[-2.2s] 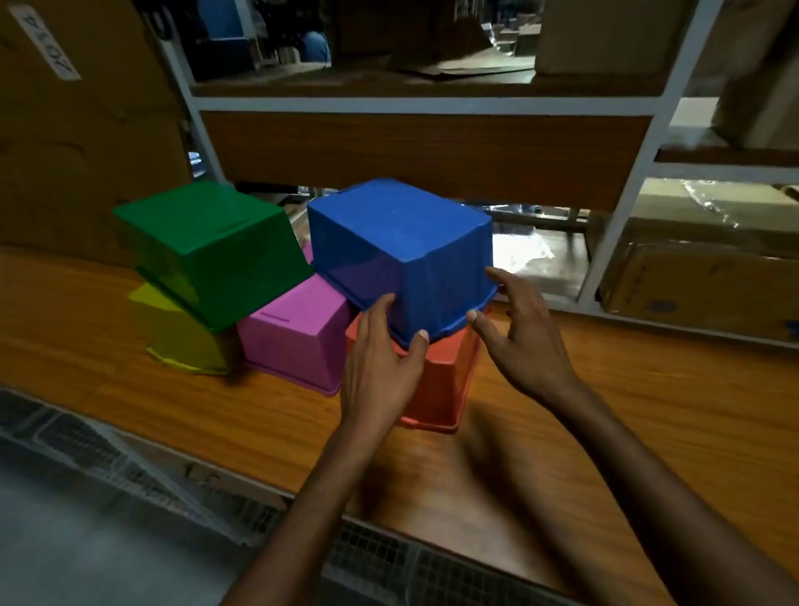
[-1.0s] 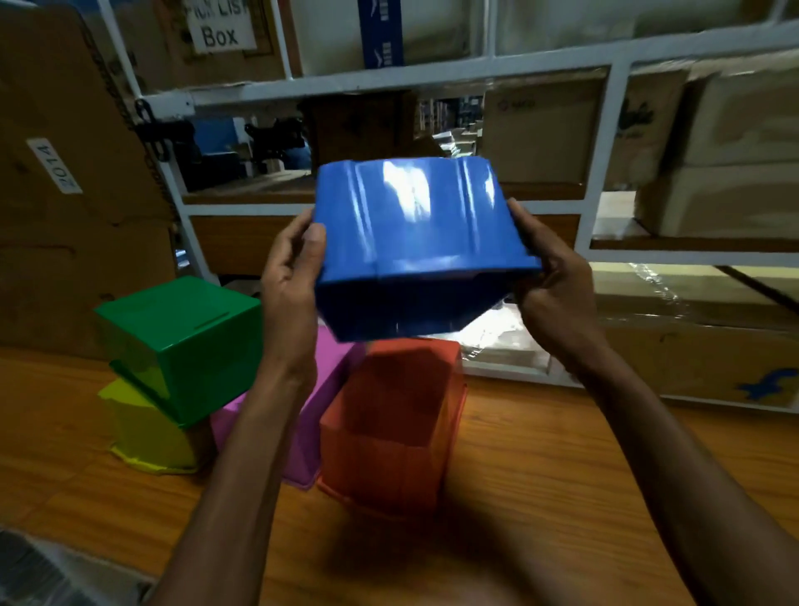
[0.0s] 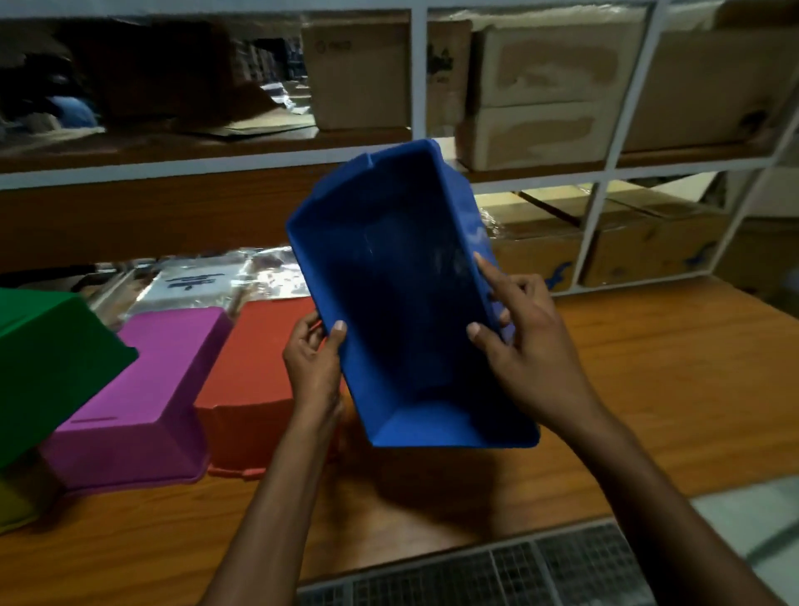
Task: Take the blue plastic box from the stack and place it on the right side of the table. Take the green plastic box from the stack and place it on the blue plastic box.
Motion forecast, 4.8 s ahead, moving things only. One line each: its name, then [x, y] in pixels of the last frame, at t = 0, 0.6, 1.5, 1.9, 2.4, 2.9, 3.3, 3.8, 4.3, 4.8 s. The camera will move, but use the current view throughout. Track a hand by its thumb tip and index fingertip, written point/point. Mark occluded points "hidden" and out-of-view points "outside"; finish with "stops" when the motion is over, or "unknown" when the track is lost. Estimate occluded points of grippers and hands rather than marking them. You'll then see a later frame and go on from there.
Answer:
blue plastic box: [409, 300] [644, 420] [762, 344] [733, 321] [724, 311] [715, 310] [707, 314] [694, 305] stops
left hand: [343, 331]/[338, 315] [583, 347]/[590, 348] [761, 333]/[729, 301] [742, 300]/[723, 288] [752, 290]/[736, 281] [745, 286]/[735, 284] [741, 285]/[732, 284] outside/[778, 268] outside outside
right hand: [473, 326]/[478, 252] [772, 401]/[725, 379] outside outside outside outside outside outside outside outside

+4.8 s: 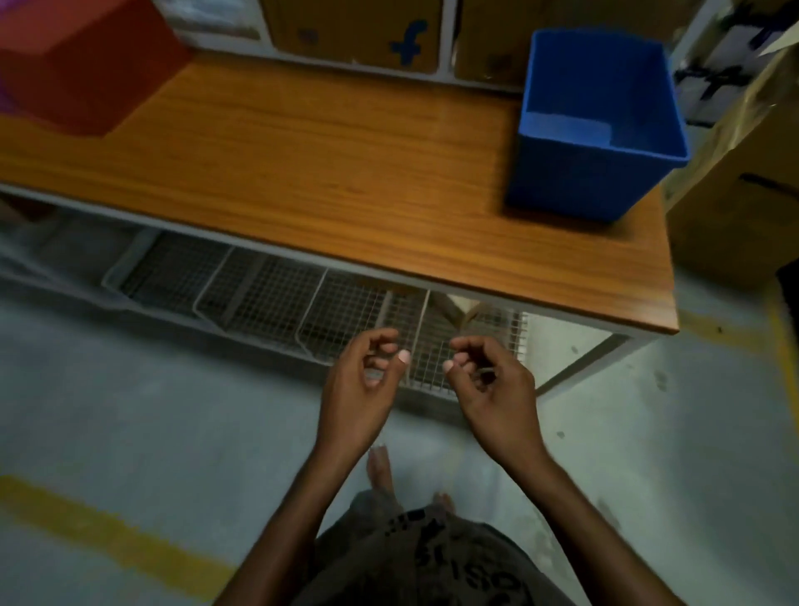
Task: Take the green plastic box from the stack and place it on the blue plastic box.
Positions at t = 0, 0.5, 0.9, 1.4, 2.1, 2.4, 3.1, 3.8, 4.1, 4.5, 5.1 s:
left hand: [403, 356]/[398, 335] [188, 445]/[192, 445] [34, 443]/[26, 435] outside outside outside outside outside outside outside outside
right hand: [451, 364]/[451, 349] [220, 440]/[227, 450] [63, 433]/[63, 434] outside outside outside outside outside outside outside outside

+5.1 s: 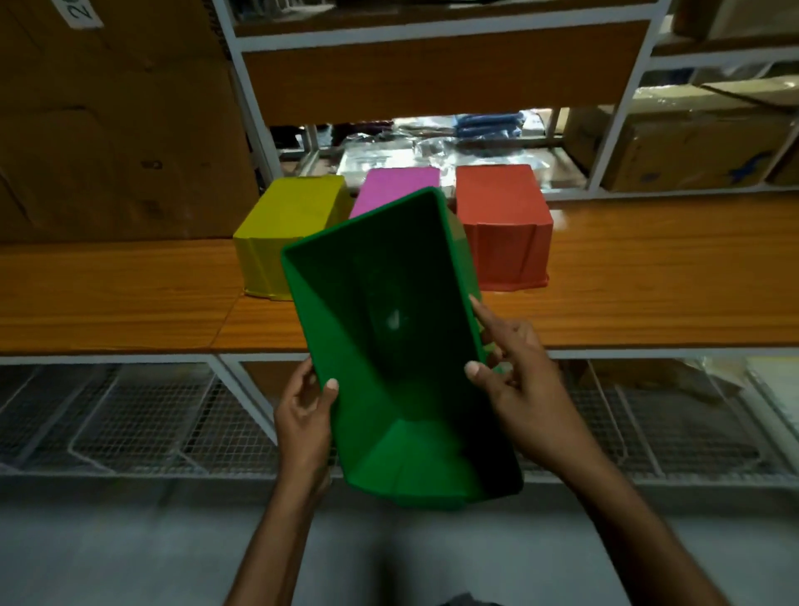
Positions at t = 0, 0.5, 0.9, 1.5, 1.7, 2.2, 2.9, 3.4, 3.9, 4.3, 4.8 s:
green plastic box: [402, 350] [447, 449] [487, 528] outside outside outside outside outside outside outside outside
left hand: [335, 389]/[323, 359] [358, 436]/[360, 404] [412, 488]/[425, 471] outside/[616, 575] outside outside outside outside outside outside outside
right hand: [473, 366]/[473, 299] [511, 465]/[516, 410] [567, 601]/[558, 535] outside outside outside outside outside outside outside outside

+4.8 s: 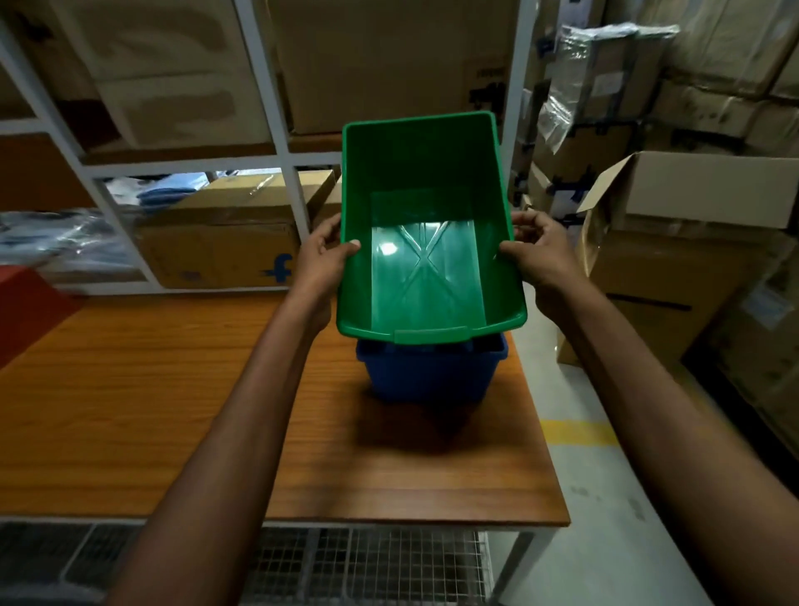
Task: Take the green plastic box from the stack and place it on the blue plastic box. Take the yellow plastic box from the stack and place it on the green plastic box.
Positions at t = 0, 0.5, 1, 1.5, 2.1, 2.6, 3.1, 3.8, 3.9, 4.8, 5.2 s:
green plastic box: [427, 235] [436, 282] [442, 292] [442, 290] [446, 290] [446, 290] [446, 290] hidden hidden hidden hidden
left hand: [354, 248]/[347, 217] [370, 282]/[374, 270] [381, 286]/[380, 276] [376, 285]/[368, 274] [344, 366]/[337, 342] [359, 598]/[348, 546] outside outside outside outside outside
right hand: [500, 254]/[504, 225] [493, 286]/[491, 274] [498, 296]/[499, 285] [502, 301]/[505, 288] [477, 386]/[486, 358] [457, 601]/[465, 563] outside outside outside outside outside

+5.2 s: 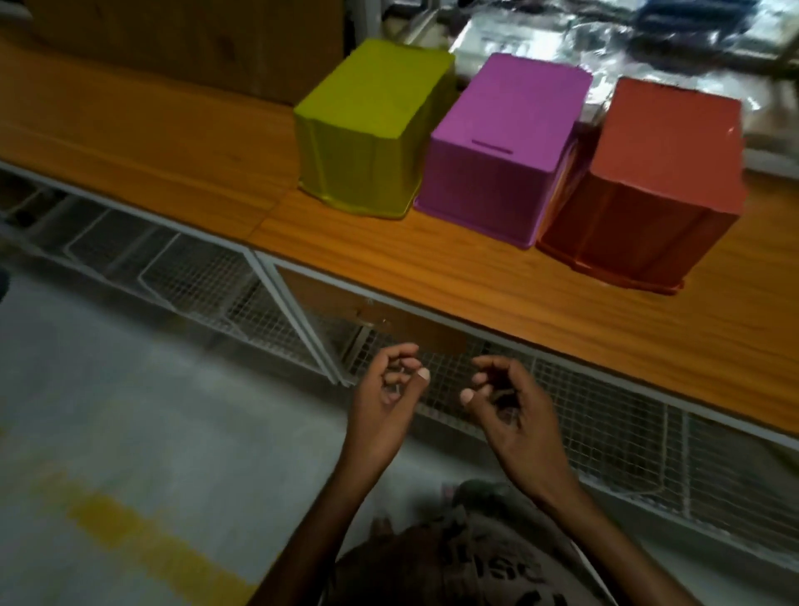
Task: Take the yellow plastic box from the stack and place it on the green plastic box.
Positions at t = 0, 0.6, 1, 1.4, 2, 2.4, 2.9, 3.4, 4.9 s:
yellow plastic box: [372, 127] [372, 127] [372, 127] [371, 137] [312, 89] [315, 139] [270, 99] [308, 207] outside
left hand: [425, 368]/[419, 347] [394, 241]/[384, 217] [323, 177]/[291, 143] [296, 172]/[284, 131] [153, 27]/outside [178, 112]/[178, 83] [180, 111]/[177, 90] [203, 101]/[226, 103] outside
right hand: [469, 386]/[475, 361] [432, 246]/[443, 221] [365, 207]/[406, 170] [349, 211]/[388, 170] [351, 97]/[367, 54] [343, 88]/[350, 67] [240, 127]/[241, 61] [275, 155]/[313, 162] outside

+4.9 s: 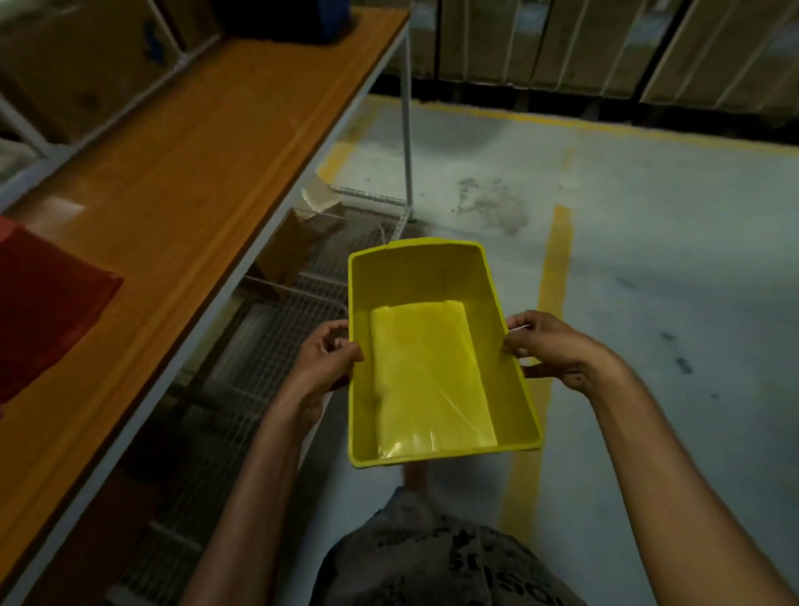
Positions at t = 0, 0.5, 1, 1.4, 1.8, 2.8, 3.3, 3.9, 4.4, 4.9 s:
yellow plastic box: [434, 354] [493, 186] [552, 63] [528, 23] [495, 3] outside outside outside outside outside
left hand: [356, 352]/[355, 325] [436, 199]/[432, 172] [498, 98]/[488, 68] [482, 51]/[476, 27] outside/[448, 4] outside outside outside outside outside
right hand: [506, 345]/[500, 332] [547, 214]/[559, 197] [590, 101]/[606, 73] [562, 47]/[572, 29] outside outside outside outside outside outside

